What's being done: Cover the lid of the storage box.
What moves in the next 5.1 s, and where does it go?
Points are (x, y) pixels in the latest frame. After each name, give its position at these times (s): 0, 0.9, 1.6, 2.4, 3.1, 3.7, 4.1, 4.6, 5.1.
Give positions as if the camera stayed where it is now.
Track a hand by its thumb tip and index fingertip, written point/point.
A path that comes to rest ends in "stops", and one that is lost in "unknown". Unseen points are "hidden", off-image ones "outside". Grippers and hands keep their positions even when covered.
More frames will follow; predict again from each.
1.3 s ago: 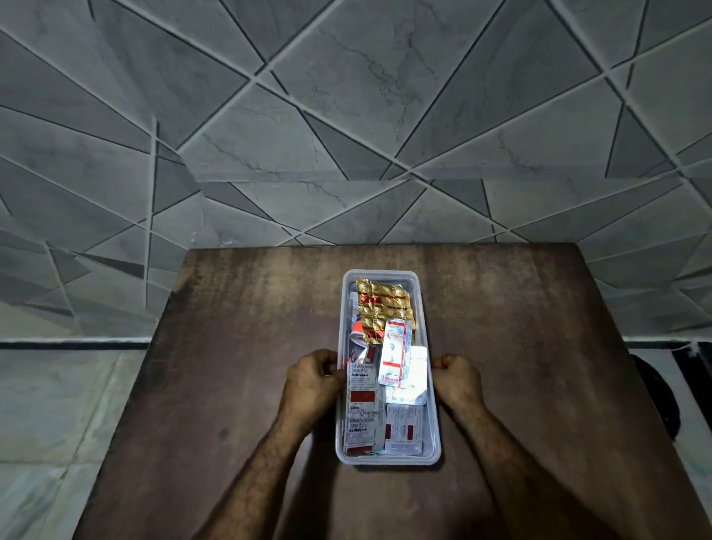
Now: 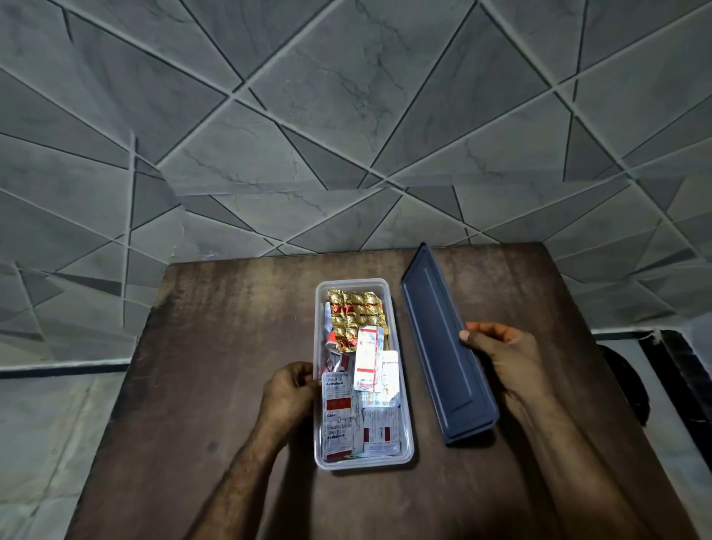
blue-grey plastic lid: (447, 343) (384, 350) (368, 358) stops
left hand: (321, 381)/(325, 378) (376, 330)/(367, 351) (333, 336)/(329, 336) (330, 356)/(324, 349) (334, 428)/(329, 416) (333, 439)/(323, 437) (328, 390)/(329, 391) (329, 376)/(326, 379) (331, 325)/(329, 331)
right hand: (459, 334)/(463, 330) (361, 366)/(363, 353) (404, 365)/(408, 352) (401, 368)/(402, 352) (404, 422)/(405, 392) (404, 432)/(417, 432) (404, 382)/(414, 388) (401, 375)/(409, 381) (394, 323)/(403, 330)

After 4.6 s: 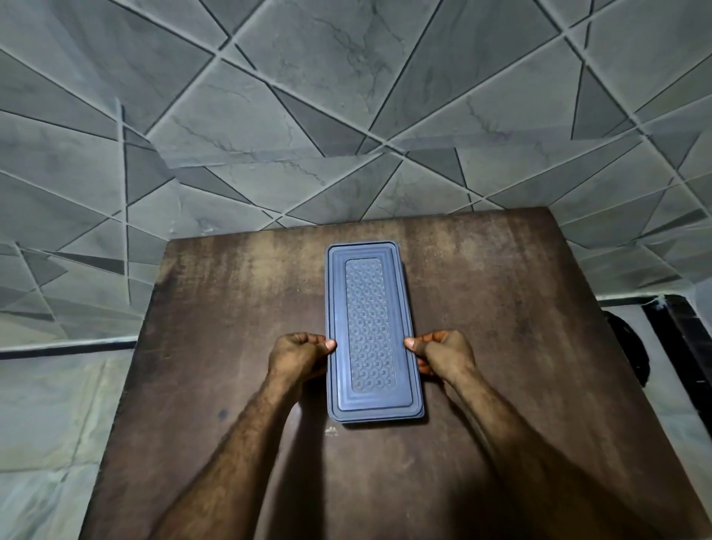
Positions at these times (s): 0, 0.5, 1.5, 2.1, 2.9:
left hand: (333, 344)/(330, 347) (333, 294)/(332, 301) (336, 241)/(333, 251) (331, 309)/(334, 310) (334, 329)/(333, 333)
right hand: (404, 342)/(411, 347) (396, 291)/(405, 298) (388, 230)/(397, 248) (400, 300)/(402, 303) (399, 319)/(402, 322)

